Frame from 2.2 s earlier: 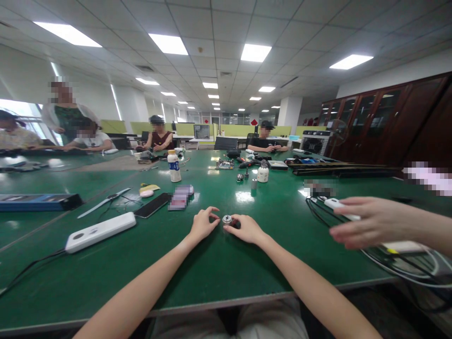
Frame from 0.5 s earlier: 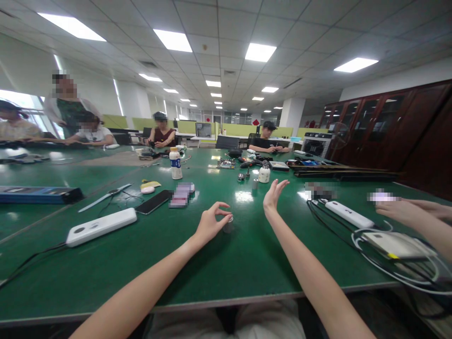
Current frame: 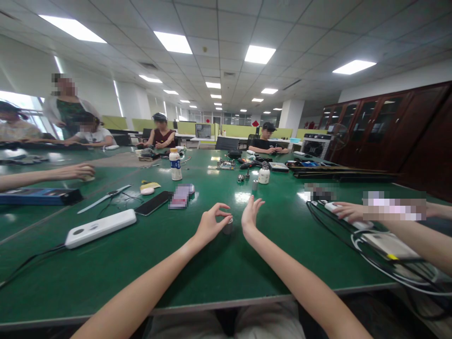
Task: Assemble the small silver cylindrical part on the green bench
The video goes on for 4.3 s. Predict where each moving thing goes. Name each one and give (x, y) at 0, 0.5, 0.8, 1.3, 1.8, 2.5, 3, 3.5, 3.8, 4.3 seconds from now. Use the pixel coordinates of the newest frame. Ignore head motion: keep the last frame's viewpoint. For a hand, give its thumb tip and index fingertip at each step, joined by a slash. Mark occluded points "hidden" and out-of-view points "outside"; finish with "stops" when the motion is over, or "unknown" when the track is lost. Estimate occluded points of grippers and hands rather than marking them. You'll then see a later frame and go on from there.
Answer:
left hand: (231, 217)/(230, 210) (231, 217)/(229, 209) (229, 218)/(229, 210) (230, 218)/(228, 209) (230, 217)/(229, 209) (231, 217)/(229, 207) (230, 217)/(229, 207) (230, 217)/(228, 207) (230, 217)/(230, 208) (224, 185)/(224, 180)
right hand: (247, 197)/(255, 193) (244, 204)/(250, 199) (241, 206)/(230, 207) (275, 193)/(261, 195) (240, 212)/(236, 210) (221, 227)/(227, 218) unknown

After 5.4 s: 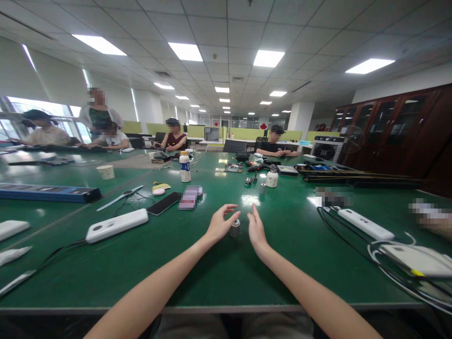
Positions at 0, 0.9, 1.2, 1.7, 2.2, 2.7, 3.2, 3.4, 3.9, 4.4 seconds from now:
left hand: (239, 213)/(239, 208) (228, 221)/(230, 216) (228, 223)/(228, 217) (237, 219)/(235, 212) stops
right hand: (248, 213)/(253, 203) (232, 235)/(231, 217) (232, 235)/(231, 219) stops

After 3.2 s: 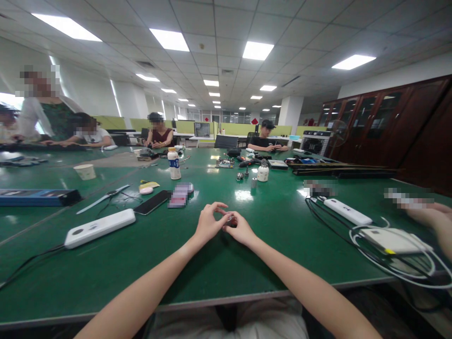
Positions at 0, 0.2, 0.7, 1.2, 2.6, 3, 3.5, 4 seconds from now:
left hand: (229, 215)/(227, 208) (228, 216)/(228, 208) (229, 215)/(228, 206) (229, 215)/(227, 206) (224, 208)/(220, 200) (218, 216)/(217, 208) (231, 216)/(228, 203) (229, 216)/(227, 203)

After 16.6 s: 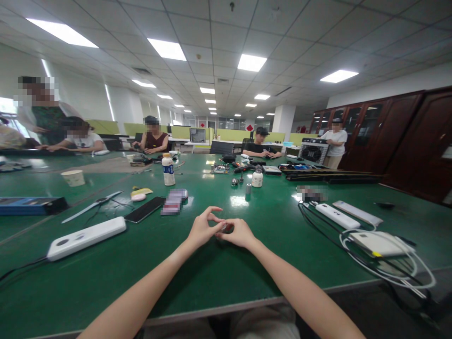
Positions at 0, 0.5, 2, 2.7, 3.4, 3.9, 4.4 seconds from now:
left hand: (225, 224)/(222, 212) (223, 224)/(221, 211) (225, 223)/(221, 212) (225, 223)/(222, 212) (225, 224)/(222, 213) (223, 224)/(222, 213) (218, 215)/(214, 206)
right hand: (217, 236)/(219, 232) (216, 237)/(220, 231) (216, 237)/(220, 231) (215, 240)/(221, 231) (235, 202)/(234, 195) (222, 239)/(216, 226) (217, 238)/(217, 227)

